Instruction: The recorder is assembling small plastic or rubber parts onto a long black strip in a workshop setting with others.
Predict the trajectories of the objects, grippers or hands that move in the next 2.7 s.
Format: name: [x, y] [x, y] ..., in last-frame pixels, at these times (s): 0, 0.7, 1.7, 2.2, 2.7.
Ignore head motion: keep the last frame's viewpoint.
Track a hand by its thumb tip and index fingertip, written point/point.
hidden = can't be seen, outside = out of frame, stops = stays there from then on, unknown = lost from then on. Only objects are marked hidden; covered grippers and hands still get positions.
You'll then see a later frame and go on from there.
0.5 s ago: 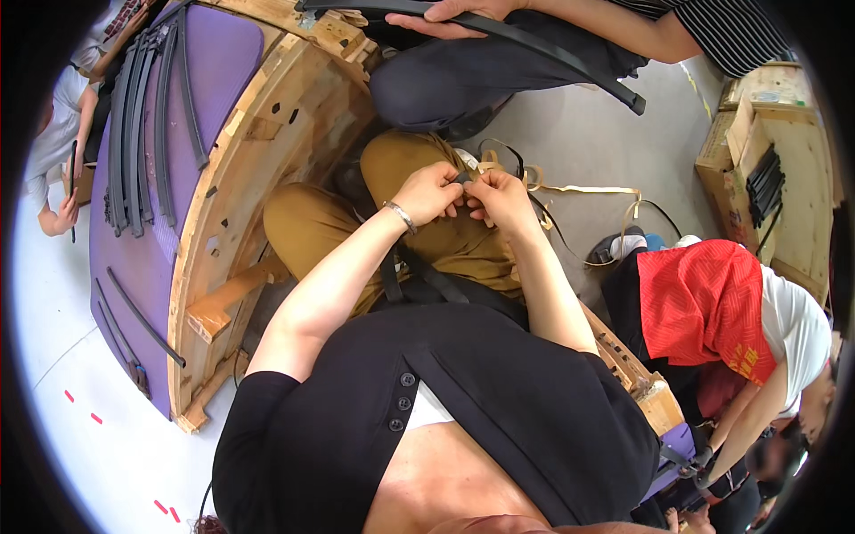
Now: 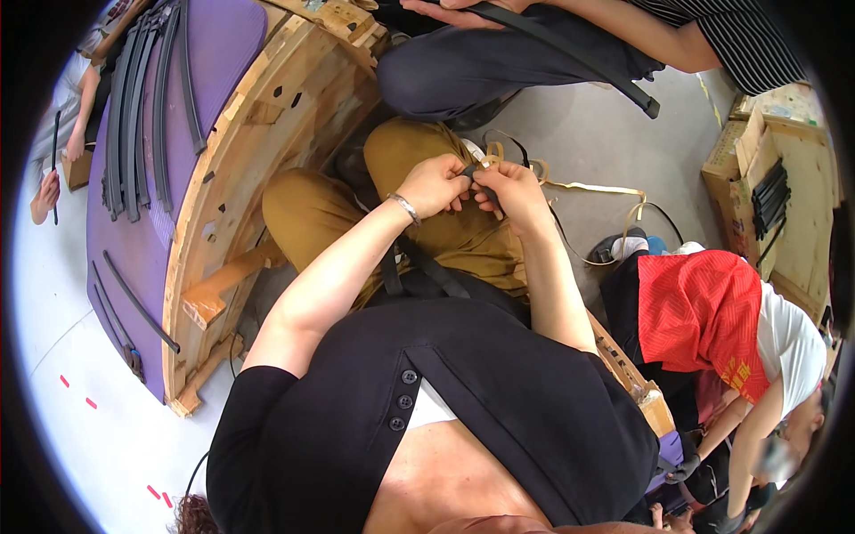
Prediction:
black adhesive tape with tan backing: [489, 195] [510, 149] [481, 165] stops
right hand: [478, 173]/[478, 181] [516, 128]/[518, 135] [477, 174]/[486, 167] stops

